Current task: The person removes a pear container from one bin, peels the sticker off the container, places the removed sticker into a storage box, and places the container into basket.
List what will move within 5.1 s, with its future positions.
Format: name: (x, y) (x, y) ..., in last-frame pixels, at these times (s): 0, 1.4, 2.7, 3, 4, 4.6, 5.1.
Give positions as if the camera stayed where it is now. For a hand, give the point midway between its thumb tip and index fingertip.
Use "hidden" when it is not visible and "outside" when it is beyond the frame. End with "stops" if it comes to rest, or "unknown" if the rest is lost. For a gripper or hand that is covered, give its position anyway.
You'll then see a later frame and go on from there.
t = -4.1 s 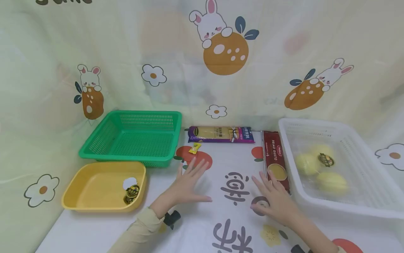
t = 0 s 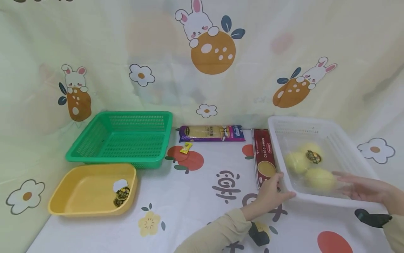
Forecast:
clear plastic container of pears: (311, 167) (316, 158) (300, 155) (283, 160) (228, 180) (218, 175) (215, 181)
round black and gold sticker with white back: (314, 157) (319, 145) (304, 145) (289, 150) (232, 169) (222, 167) (217, 173)
left hand: (293, 181) (286, 180) (238, 161) (231, 152) (205, 155) (193, 162) (188, 174)
right hand: (340, 175) (351, 164) (336, 160) (320, 162) unknown

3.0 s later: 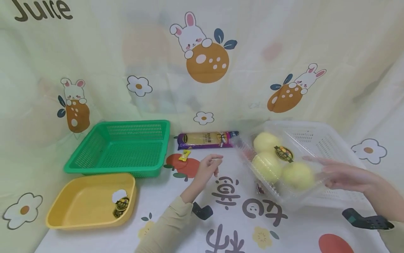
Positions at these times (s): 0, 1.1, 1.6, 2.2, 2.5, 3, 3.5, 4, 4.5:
clear plastic container of pears: (280, 163) (227, 185) (217, 180) (214, 186) (216, 191) stops
round black and gold sticker with white back: (284, 153) (230, 174) (220, 172) (216, 179) (219, 185) stops
left hand: (228, 157) (203, 161) (191, 169) (187, 180) (189, 185) (190, 186) (189, 186) (186, 192) (188, 200)

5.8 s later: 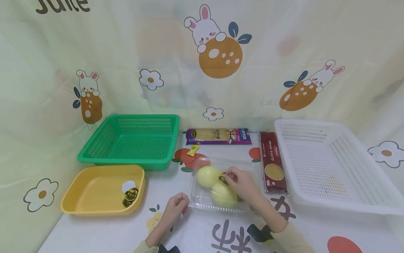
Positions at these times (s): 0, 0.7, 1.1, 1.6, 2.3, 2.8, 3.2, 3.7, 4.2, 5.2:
round black and gold sticker with white back: (224, 177) hidden hidden hidden hidden (228, 176) (230, 178) (233, 177) stops
right hand: (230, 175) (226, 178) (227, 179) (228, 181) (231, 179) (236, 179) (241, 180) (243, 179) (249, 180) (250, 181)

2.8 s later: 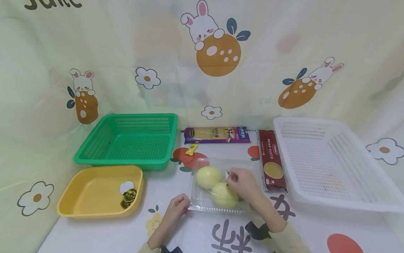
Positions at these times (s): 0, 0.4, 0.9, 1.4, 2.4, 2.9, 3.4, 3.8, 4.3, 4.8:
round black and gold sticker with white back: (227, 176) (230, 177) (232, 177) (235, 177) (235, 179) (235, 177) (234, 175) (219, 174) (197, 171) (173, 169)
left hand: (196, 200) (196, 200) (196, 201) (196, 201) (197, 200) (196, 199) (195, 198) (180, 202) (144, 201) (105, 206)
right hand: (236, 178) (240, 179) (243, 178) (248, 180) (249, 180) (250, 179) (248, 174) (234, 172) (212, 170) (189, 170)

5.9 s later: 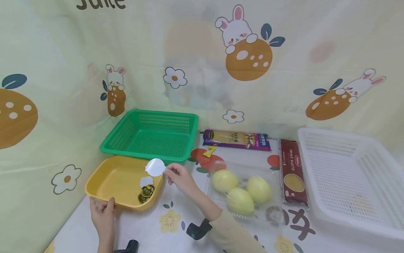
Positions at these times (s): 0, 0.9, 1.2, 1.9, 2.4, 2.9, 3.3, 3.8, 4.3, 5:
round black and gold sticker with white back: (155, 167) (145, 173) (145, 178) (148, 182) (148, 183) (154, 182) stops
left hand: (111, 195) (112, 195) (112, 195) (112, 196) (112, 195) (121, 185) (147, 174) (182, 166) (198, 169) (207, 174)
right hand: (173, 170) (162, 173) (162, 176) (163, 177) (162, 178) (169, 173) (182, 173) (210, 174) (247, 174) (282, 182)

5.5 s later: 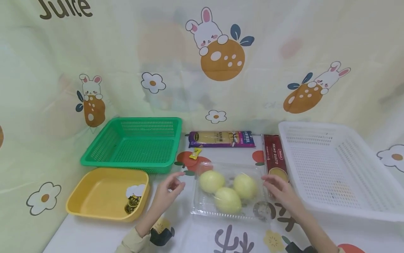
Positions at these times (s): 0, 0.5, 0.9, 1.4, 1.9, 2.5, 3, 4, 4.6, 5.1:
clear plastic container of pears: (229, 191) (229, 191) (229, 191) (229, 191) (228, 191) (219, 177) (195, 148) (129, 134) (130, 140) (136, 144)
left hand: (192, 176) (193, 180) (198, 181) (200, 182) (201, 182) (192, 172) (168, 142) unknown
right hand: (268, 178) (267, 178) (269, 184) (269, 186) (268, 187) (263, 174) (235, 149) (166, 134) (166, 144) (170, 147)

